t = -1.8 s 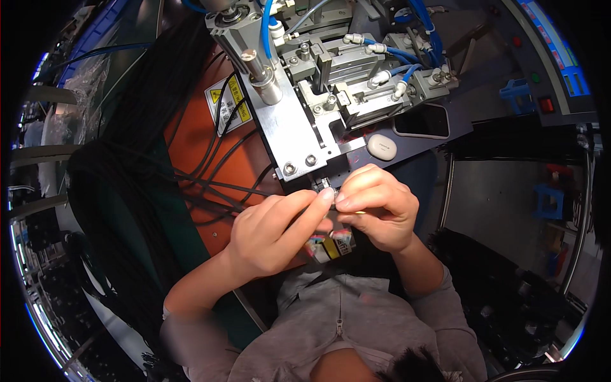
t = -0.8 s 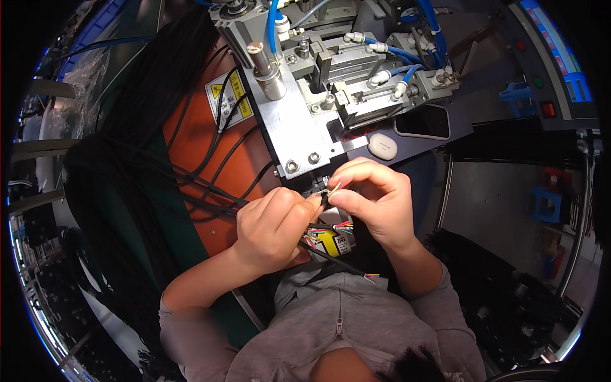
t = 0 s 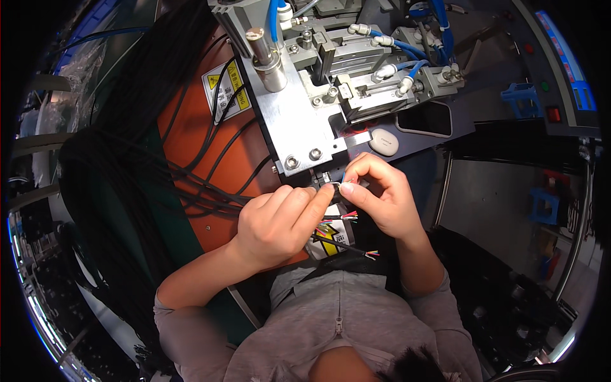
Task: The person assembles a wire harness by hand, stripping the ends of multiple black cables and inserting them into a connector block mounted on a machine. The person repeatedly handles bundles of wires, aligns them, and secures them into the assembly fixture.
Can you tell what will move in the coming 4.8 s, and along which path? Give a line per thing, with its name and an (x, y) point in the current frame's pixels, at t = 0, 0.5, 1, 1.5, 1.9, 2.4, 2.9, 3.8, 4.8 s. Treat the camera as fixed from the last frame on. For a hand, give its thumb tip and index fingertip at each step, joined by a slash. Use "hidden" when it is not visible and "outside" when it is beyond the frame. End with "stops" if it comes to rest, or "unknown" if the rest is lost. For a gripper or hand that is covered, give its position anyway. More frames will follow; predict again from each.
left hand: (308, 210)/(326, 187) (308, 199)/(327, 180) (309, 199)/(322, 180) (295, 200)/(294, 187) (321, 215)/(323, 191) (312, 202)/(312, 188) (306, 202)/(313, 186) (309, 205)/(327, 185) (306, 201)/(319, 179)
right hand: (341, 188)/(344, 183) (339, 177)/(343, 178) (336, 171)/(339, 176) (338, 196)/(336, 182) (328, 208)/(340, 198) (320, 198)/(328, 188) (324, 185)/(340, 183) (343, 186)/(351, 186) (334, 174)/(336, 171)

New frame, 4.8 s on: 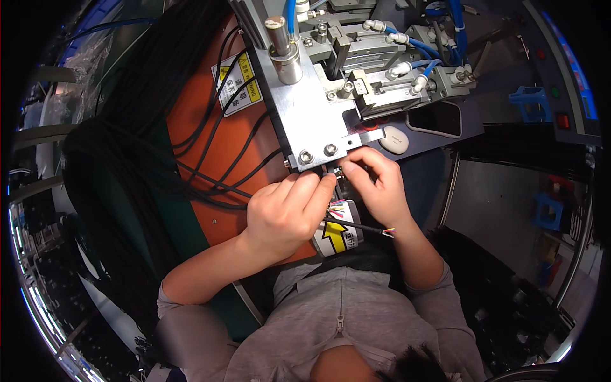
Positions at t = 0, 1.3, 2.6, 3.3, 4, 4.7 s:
left hand: (315, 197)/(329, 175) (328, 201)/(325, 183) (317, 202)/(336, 179) (318, 192)/(328, 174) (329, 213)/(340, 188) (325, 200)/(322, 196)
right hand: (344, 170)/(345, 167) (336, 187)/(349, 164) (349, 171)/(353, 171) (344, 168)/(346, 172) (350, 210)/(361, 196) (334, 191)/(343, 182)

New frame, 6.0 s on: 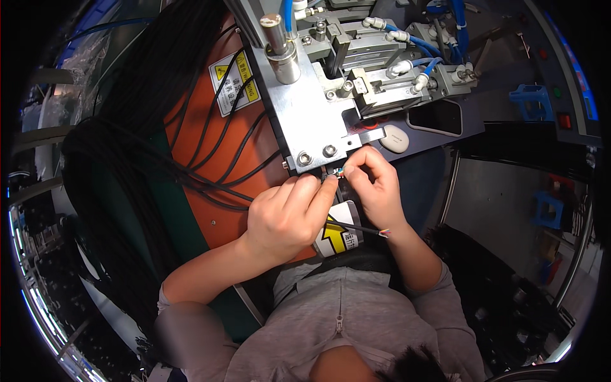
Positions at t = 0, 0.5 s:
left hand: (314, 198)/(331, 176) (300, 200)/(306, 185)

